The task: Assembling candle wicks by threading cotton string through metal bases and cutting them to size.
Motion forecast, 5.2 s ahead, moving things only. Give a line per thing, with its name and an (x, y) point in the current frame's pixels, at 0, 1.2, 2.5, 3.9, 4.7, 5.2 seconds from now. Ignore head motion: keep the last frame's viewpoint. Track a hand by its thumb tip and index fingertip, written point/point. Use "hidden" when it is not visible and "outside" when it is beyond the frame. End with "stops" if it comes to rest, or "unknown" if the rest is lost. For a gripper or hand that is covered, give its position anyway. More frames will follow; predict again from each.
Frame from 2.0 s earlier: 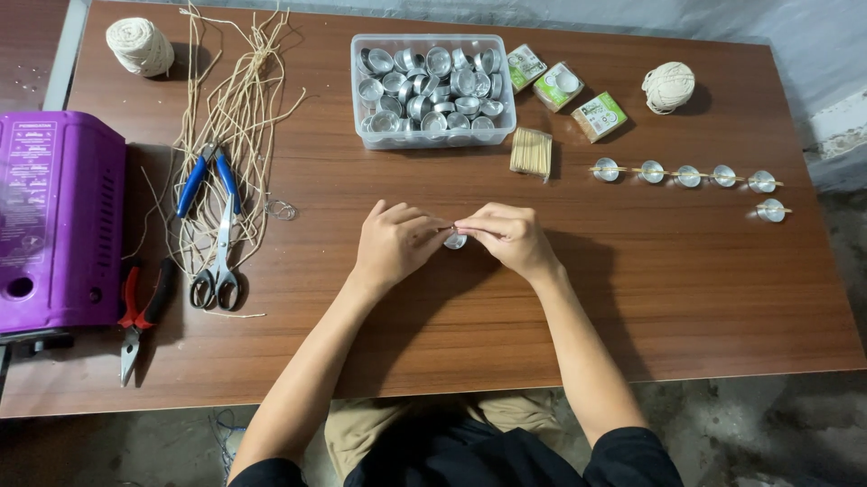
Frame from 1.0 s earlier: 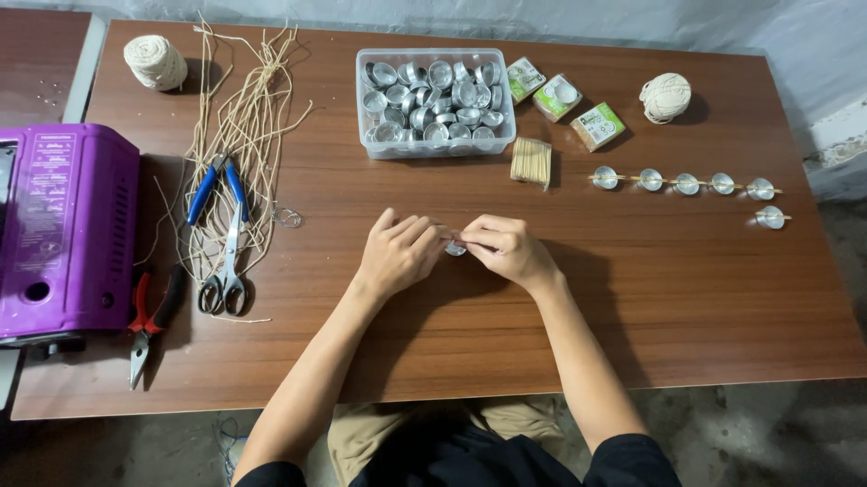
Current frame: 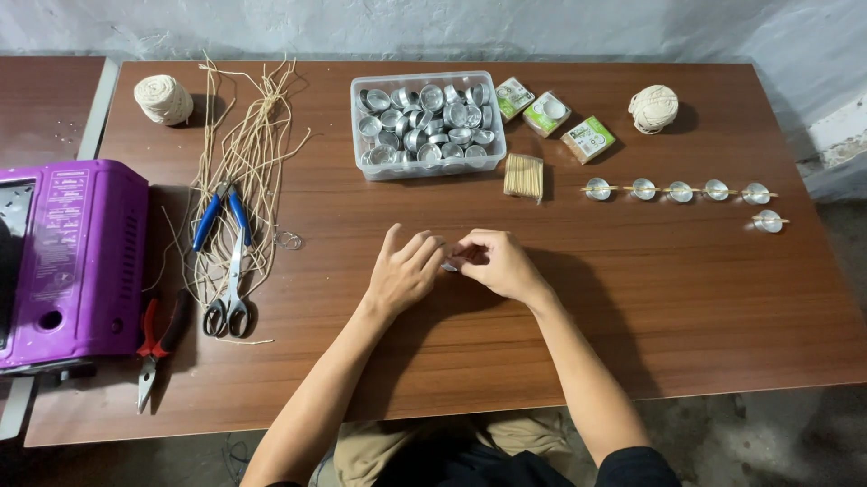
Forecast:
right hand: (453, 265)/(448, 251) (456, 246)/(450, 244) (459, 244)/(456, 243) (472, 258)/(470, 256) (461, 280)/(460, 239) (453, 276)/(454, 249)

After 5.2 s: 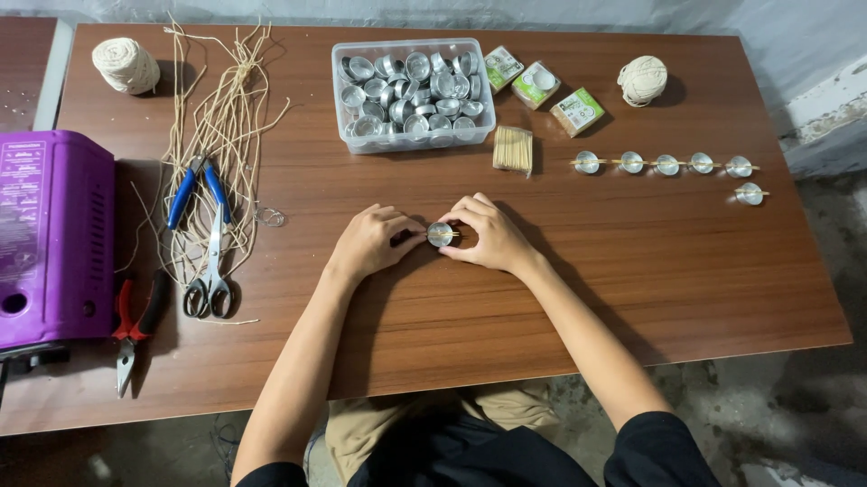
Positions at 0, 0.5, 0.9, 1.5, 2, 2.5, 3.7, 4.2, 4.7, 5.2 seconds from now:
small metal candle cup with wick: (439, 234) (445, 235) (525, 232) (686, 217) (718, 200) (716, 189) stops
wooden toothpick: (440, 234) (443, 235) (523, 233) (686, 215) (718, 200) (716, 190) stops
left hand: (423, 239)/(419, 230) (429, 246)/(424, 229) (431, 244)/(427, 228) (515, 247)/(512, 237) (664, 239)/(675, 217) (677, 237)/(685, 213) (616, 243)/(626, 220) (607, 242)/(615, 224) stops
right hand: (441, 251)/(441, 223) (446, 252)/(447, 224) (525, 249)/(526, 221) (681, 233)/(690, 206) (712, 217)/(724, 191) (714, 210)/(722, 180) (743, 210)/(783, 174) (771, 207)/(774, 191) (775, 198)/(772, 187) (775, 195)/(770, 187)

